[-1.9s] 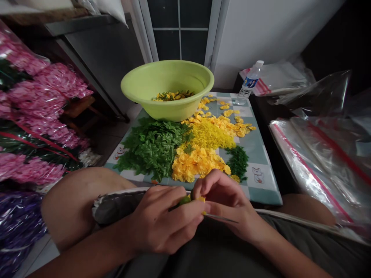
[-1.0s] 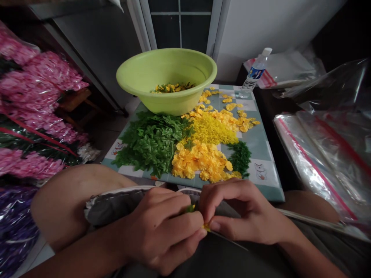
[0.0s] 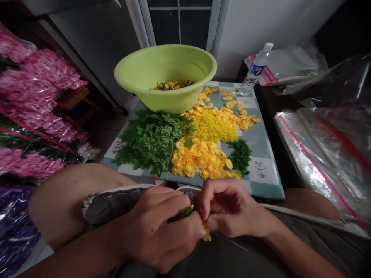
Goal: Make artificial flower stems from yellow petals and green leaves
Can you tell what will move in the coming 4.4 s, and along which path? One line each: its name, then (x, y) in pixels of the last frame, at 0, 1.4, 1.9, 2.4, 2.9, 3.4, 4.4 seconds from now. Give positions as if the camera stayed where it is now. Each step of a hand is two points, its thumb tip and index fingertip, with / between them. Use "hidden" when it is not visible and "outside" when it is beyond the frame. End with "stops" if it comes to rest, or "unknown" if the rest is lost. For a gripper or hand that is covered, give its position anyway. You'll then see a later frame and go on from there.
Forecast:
needle tool with threaded petals and leaves: (198, 223) (203, 230) (206, 233) (210, 237) (205, 213) (206, 215) (202, 211)
right hand: (206, 237)/(209, 222) (208, 245)/(210, 227) (212, 245)/(214, 229) (213, 242)/(214, 226) (215, 210)/(216, 215) (221, 223)/(214, 229) (217, 228)/(215, 230)

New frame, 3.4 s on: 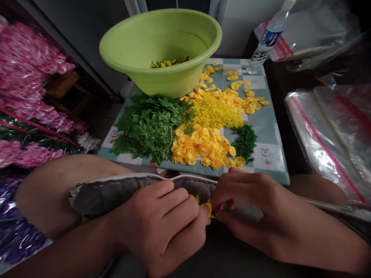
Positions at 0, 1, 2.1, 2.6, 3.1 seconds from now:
right hand: (224, 217)/(215, 223) (219, 221)/(217, 223) (218, 219)/(214, 224) (219, 225)/(222, 222) (214, 219)/(216, 217)

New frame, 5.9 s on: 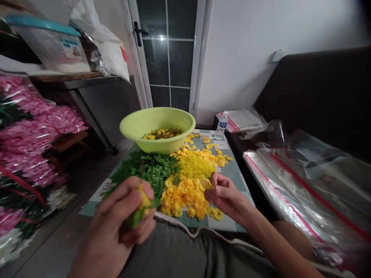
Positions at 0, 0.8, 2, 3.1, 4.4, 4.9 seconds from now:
needle tool with threaded petals and leaves: (141, 205) (166, 226) (164, 222) (169, 229) (126, 216) (136, 216)
yellow fabric petal: (206, 183) (185, 215) (171, 213) (175, 224) (127, 211) (138, 212)
left hand: (146, 186)/(153, 200) (177, 219)/(185, 223) (168, 221)/(170, 203) (171, 228)/(182, 230) (135, 206)/(132, 209) unknown
right hand: (214, 190)/(216, 187) (190, 209)/(189, 206) (183, 226)/(179, 228) (188, 231)/(185, 212) (214, 174)/(214, 175) (181, 184)/(178, 183)

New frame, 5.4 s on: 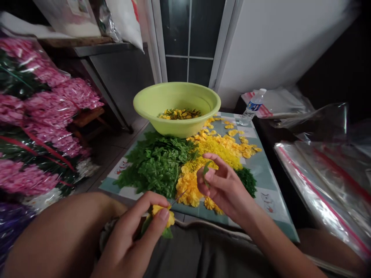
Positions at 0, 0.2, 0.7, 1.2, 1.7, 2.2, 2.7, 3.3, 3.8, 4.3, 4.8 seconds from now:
needle tool with threaded petals and leaves: (165, 222) (170, 222) (197, 238) (218, 241) (219, 240) (218, 237) (217, 239) (223, 250) (199, 231) (191, 227) (184, 223)
yellow fabric petal: (168, 217) (173, 218) (202, 234) (223, 236) (224, 236) (223, 233) hidden hidden hidden hidden hidden
green leaf piece: (206, 172) (211, 194) (250, 211) (289, 219) (289, 220) (271, 220) (246, 236) (221, 245) (198, 229) (190, 225) (183, 222)
right hand: (203, 173)/(205, 160) (210, 195)/(214, 172) (247, 208)/(245, 195) (275, 215)/(268, 196) (279, 220)/(271, 196) (262, 209)/(267, 203) (256, 238)/(250, 229) (238, 258)/(230, 240) (255, 190)/(257, 193) (251, 202)/(253, 201) (253, 194)/(254, 196)

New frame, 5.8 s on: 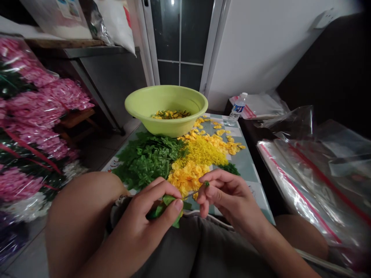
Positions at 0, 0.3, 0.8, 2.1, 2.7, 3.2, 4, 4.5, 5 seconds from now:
needle tool with threaded petals and leaves: (170, 206) (171, 208) (170, 210) (192, 191) (180, 184) (180, 183) (183, 184) (186, 189) (186, 189)
small dark green plastic calyx: (207, 184) (203, 191) (183, 206) hidden hidden hidden hidden hidden hidden
small yellow stamen: hidden hidden hidden hidden hidden hidden (216, 162) (206, 174) (205, 175)
left hand: (181, 199)/(181, 210) (181, 200)/(181, 213) (182, 206)/(184, 206) (194, 190)/(197, 187) (182, 176)/(181, 181) (183, 176)/(182, 181) (188, 179)/(188, 184) (192, 185)/(195, 190) (194, 186)/(197, 192)
right hand: (206, 189)/(203, 182) (205, 195)/(198, 189) (186, 212)/(186, 208) (200, 189)/(200, 191) (216, 166)/(211, 164) (213, 164)/(210, 165) (213, 160)/(215, 167) (208, 171)/(206, 174) (207, 172)/(205, 175)

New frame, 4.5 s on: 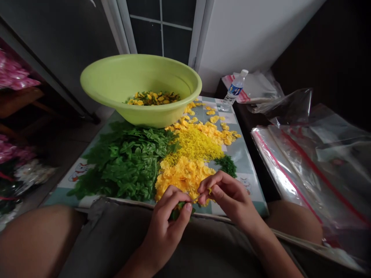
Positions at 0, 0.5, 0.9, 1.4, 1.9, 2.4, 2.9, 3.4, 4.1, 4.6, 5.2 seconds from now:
needle tool with threaded petals and leaves: (181, 208) (182, 208) (182, 209) (183, 209) (182, 208) (184, 202) (180, 204) (174, 201) (180, 204) (182, 205) (167, 196)
small yellow stamen: (210, 192) (208, 192) (209, 191) (208, 192) (201, 194) (192, 201) hidden hidden hidden hidden hidden
yellow fabric petal: hidden hidden hidden hidden hidden hidden hidden (204, 179) (206, 170) (195, 183) hidden
left hand: (189, 202)/(193, 208) (191, 202)/(195, 210) (191, 203)/(195, 209) (189, 203)/(196, 206) (189, 202)/(195, 202) (188, 202)/(193, 194) (185, 189)/(190, 190) (178, 187)/(178, 194) (184, 190)/(186, 200) (185, 190)/(187, 199) (168, 182)/(170, 188)
right hand: (212, 186)/(210, 191) (210, 187)/(208, 191) (212, 188)/(211, 192) (211, 189)/(208, 194) (210, 193)/(206, 194) (191, 204)/(194, 200) (206, 187)/(204, 187) (203, 178)/(201, 177) (203, 173)/(196, 171) (197, 182)/(192, 176) (191, 193)/(186, 193)

